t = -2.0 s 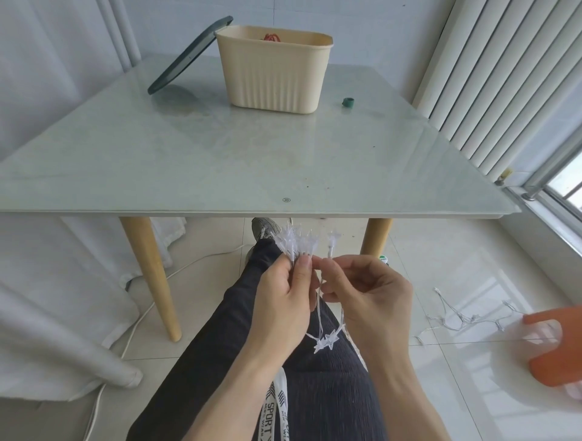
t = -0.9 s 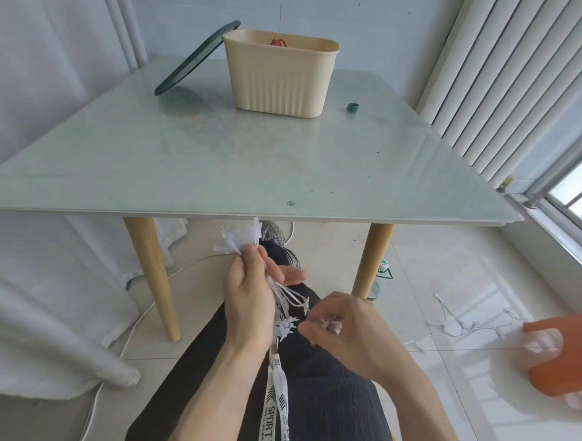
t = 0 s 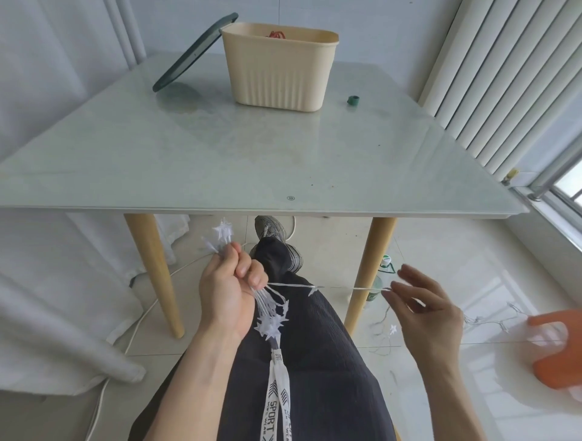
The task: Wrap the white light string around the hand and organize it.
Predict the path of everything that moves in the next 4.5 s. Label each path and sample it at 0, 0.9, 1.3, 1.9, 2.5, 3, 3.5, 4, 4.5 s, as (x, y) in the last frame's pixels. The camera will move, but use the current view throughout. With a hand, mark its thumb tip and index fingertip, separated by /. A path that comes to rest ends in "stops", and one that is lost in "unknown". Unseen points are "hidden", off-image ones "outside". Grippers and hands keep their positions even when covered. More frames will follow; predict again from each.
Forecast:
white star light string: (260, 296) (257, 300) (253, 302) (285, 292) (293, 261) (297, 256) (273, 257) (275, 293) (256, 299)
left hand: (233, 245)/(240, 252) (232, 244)/(238, 251) (226, 248)/(232, 253) (281, 256)/(296, 265) (300, 263)/(304, 283) (307, 260)/(315, 280) (281, 252)/(296, 273) (248, 236)/(261, 246) (225, 235)/(232, 243)
right hand: (383, 294)/(388, 287) (338, 314)/(336, 318) (359, 308)/(366, 327) (338, 267)/(346, 258) (310, 263)/(314, 264) (314, 258)/(318, 270) (287, 302)/(295, 246) (324, 304)/(325, 289) (371, 310)/(371, 313)

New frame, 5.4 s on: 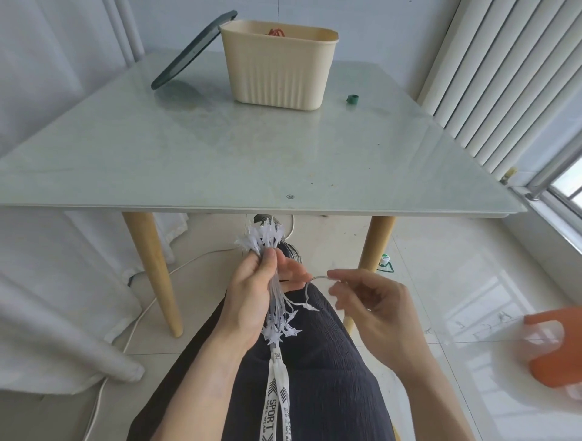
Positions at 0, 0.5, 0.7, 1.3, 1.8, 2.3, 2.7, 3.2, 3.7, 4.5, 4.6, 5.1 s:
white star light string: (276, 293) (288, 294) (295, 290) (284, 256) (272, 290) (251, 297) (250, 298) (255, 304) (289, 299) (290, 254) (292, 254) (285, 255)
left hand: (270, 249)/(285, 263) (289, 255)/(303, 271) (298, 257)/(316, 273) (299, 256)/(306, 285) (253, 242)/(268, 250) (218, 236)/(227, 244) (214, 239)/(224, 245) (230, 243)/(242, 252) (286, 255)/(305, 268) (297, 258)/(306, 274) (303, 256)/(308, 278) (297, 251)/(306, 273)
right hand: (337, 285)/(328, 279) (320, 279)/(327, 266) (315, 265)/(323, 264) (310, 261)/(295, 254) (322, 301)/(325, 305) (364, 299)/(368, 301) (363, 317)/(382, 328) (362, 277)/(356, 291) (323, 261)/(325, 267) (310, 268)/(307, 262) (313, 266)/(316, 265) (311, 278)/(292, 258)

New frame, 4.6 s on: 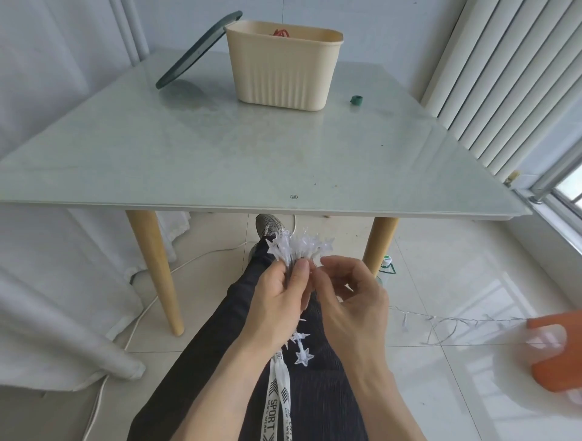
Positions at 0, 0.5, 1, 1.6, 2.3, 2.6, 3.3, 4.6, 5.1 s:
white star light string: (295, 255) (288, 255) (267, 244) (266, 288) (256, 293) (260, 296) (296, 298) (295, 263) (289, 260)
left hand: (306, 256)/(310, 278) (300, 251)/(309, 273) (270, 241)/(287, 260) (242, 235)/(259, 245) (232, 234)/(244, 244) (238, 237)/(251, 247) (293, 252)/(309, 260) (310, 263)/(313, 284) (305, 256)/(308, 285)
right hand: (316, 267)/(319, 265) (313, 279)/(296, 258) (310, 296)/(323, 282) (323, 315)/(320, 296) (363, 310)/(367, 327) (386, 298)/(389, 314) (341, 271)/(363, 270) (322, 267)/(321, 262) (319, 264)/(298, 274)

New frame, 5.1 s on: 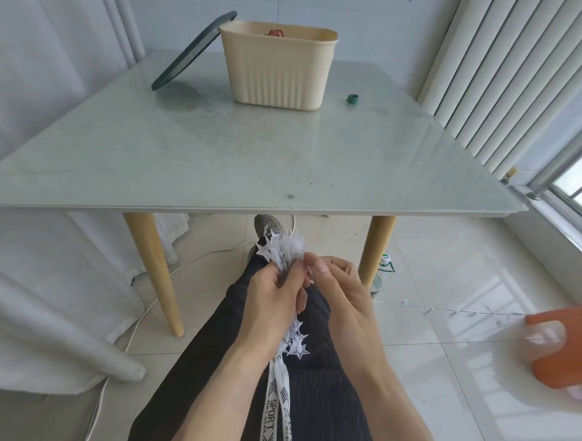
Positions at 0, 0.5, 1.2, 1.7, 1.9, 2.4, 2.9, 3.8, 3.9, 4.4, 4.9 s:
white star light string: (286, 260) (279, 289) (271, 304) (255, 307) (256, 308) (261, 311) (273, 309) (291, 304) (290, 304) (284, 267) (287, 268)
left hand: (302, 256)/(306, 284) (270, 246)/(283, 259) (265, 244)/(275, 254) (236, 240)/(247, 251) (237, 241)/(246, 253) (249, 246)/(259, 256) (276, 257)/(286, 266) (297, 259)/(306, 281) (296, 262)/(303, 279) (301, 263)/(302, 284) (307, 268)/(304, 288)
right hand: (316, 263)/(295, 274) (323, 296)/(323, 284) (349, 277)/(345, 295) (358, 296)/(363, 292) (363, 288)/(378, 308) (341, 283)/(338, 266) (332, 262)/(338, 229) (314, 258)/(315, 276) (317, 261)/(311, 279) (313, 266)/(308, 271) (316, 264)/(315, 276)

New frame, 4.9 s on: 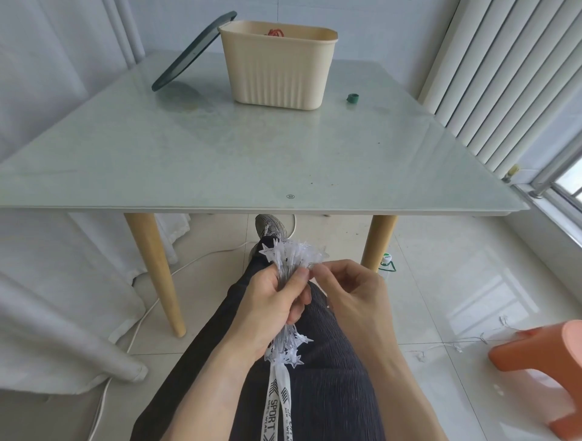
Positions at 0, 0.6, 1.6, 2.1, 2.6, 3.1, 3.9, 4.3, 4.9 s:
white star light string: (287, 268) (288, 269) (286, 270) (288, 273) (286, 272) (294, 301) (278, 298) (273, 296) (270, 306)
left hand: (308, 268)/(305, 288) (306, 262)/(308, 293) (311, 268)/(304, 281) (317, 271)/(304, 303) (311, 269)/(309, 281) (312, 269)/(309, 289) (280, 248)/(287, 256) (269, 257)/(272, 271) (233, 246)/(241, 259)
right hand: (317, 264)/(316, 276) (320, 267)/(308, 275) (319, 268)/(311, 272) (326, 263)/(324, 276) (324, 269)/(318, 274) (313, 271)/(312, 273) (287, 306)/(284, 302) (280, 310)/(292, 333) (312, 323)/(332, 327)

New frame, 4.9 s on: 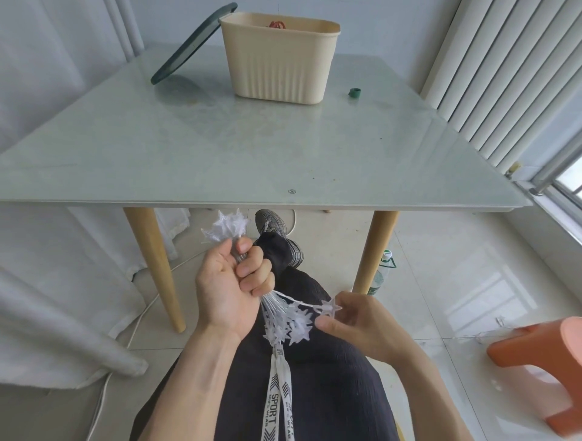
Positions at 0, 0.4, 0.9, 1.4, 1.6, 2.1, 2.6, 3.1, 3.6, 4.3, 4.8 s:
white star light string: (271, 302) (263, 300) (271, 305) (292, 291) (294, 293) (277, 303) (291, 294) (294, 294) (281, 293) (271, 293) (282, 299)
left hand: (235, 241)/(242, 254) (227, 241)/(233, 255) (250, 243)/(254, 258) (290, 254)/(318, 277) (299, 257)/(316, 278) (281, 253)/(281, 268) (291, 253)/(311, 275) (295, 256)/(306, 275) (288, 253)/(297, 272) (251, 235)/(262, 253) (271, 241)/(283, 259)
right hand: (313, 319)/(333, 323) (372, 300)/(374, 303) (380, 290)/(374, 275) (331, 266)/(345, 223) (320, 263)/(332, 233) (323, 282)/(324, 291) (308, 260)/(305, 272) (305, 258)/(302, 263) (312, 297)/(312, 268) (378, 290)/(387, 294) (369, 267)/(364, 272)

